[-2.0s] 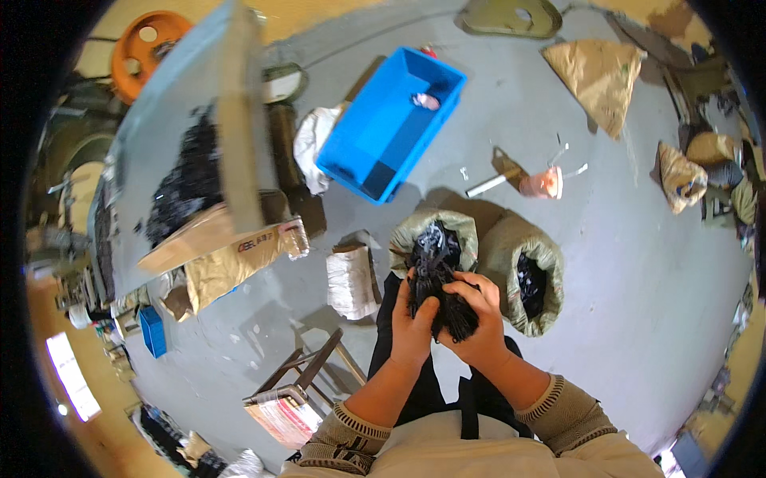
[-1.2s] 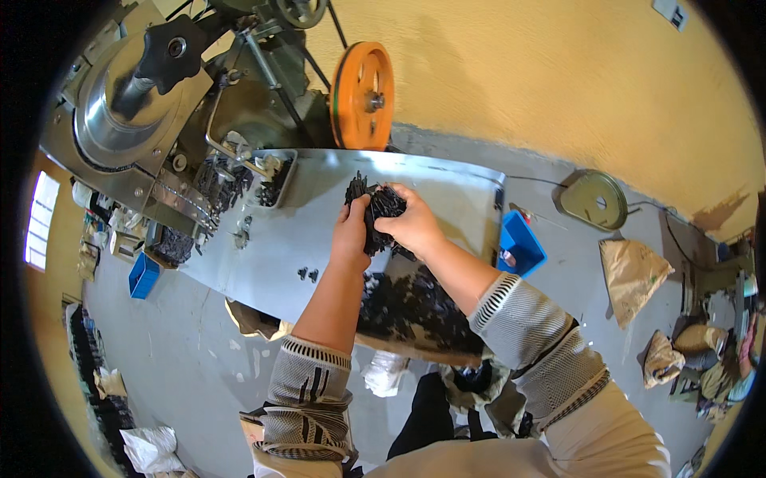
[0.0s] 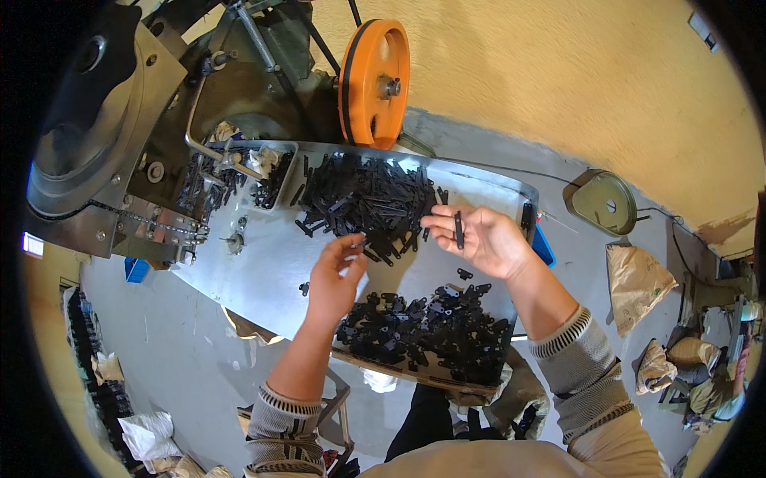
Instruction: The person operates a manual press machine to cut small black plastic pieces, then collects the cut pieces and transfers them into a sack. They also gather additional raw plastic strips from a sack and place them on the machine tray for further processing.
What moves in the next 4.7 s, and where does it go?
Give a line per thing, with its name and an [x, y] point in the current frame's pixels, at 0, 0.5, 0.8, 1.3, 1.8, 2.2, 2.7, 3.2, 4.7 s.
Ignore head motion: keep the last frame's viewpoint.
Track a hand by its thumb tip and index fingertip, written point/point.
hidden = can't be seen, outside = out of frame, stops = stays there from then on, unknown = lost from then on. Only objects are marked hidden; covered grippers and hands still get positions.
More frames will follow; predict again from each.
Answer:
bunch of black plastic strips: hidden hidden hidden hidden hidden hidden [461, 385] [457, 386] [440, 404]
left hand: [361, 257]/[357, 238] [431, 410]/[440, 401] [447, 433]/[446, 426] [460, 377]/[457, 377] [454, 370]/[440, 368] [453, 369]/[441, 365] [457, 377]/[446, 364] [458, 388]/[443, 378] [459, 399]/[445, 395]
right hand: [465, 210]/[437, 212] [480, 195]/[485, 166] [590, 373]/[590, 366] [466, 381]/[475, 373] [460, 382]/[469, 369] [458, 385]/[467, 373] [459, 386]/[470, 382] [454, 398]/[467, 381] [431, 423]/[443, 412]

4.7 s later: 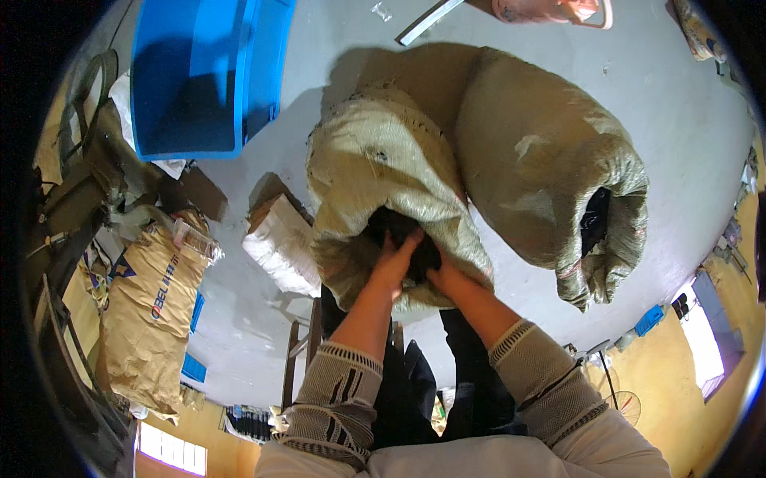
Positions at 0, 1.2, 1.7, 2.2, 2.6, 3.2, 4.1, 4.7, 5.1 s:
bunch of black plastic strips: [408, 243] [394, 251] [383, 283] outside hidden hidden hidden hidden hidden
left hand: [416, 230]/[400, 226] [390, 249]/[391, 239] [380, 288]/[374, 257] outside/[368, 439] unknown
right hand: [427, 272]/[433, 238] [401, 278]/[398, 236] [408, 301]/[387, 272] [421, 475]/outside unknown

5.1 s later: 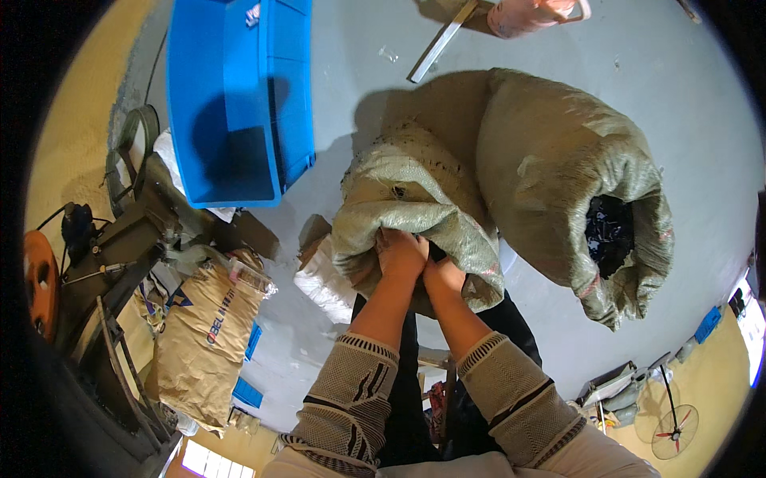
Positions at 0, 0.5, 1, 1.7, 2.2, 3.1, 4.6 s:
right hand: [426, 242]/[445, 229] [451, 288]/[461, 266] [448, 270]/[467, 248] [443, 269]/[461, 242] [445, 295]/[464, 263] [440, 288]/[455, 252] [463, 261]/[462, 256]

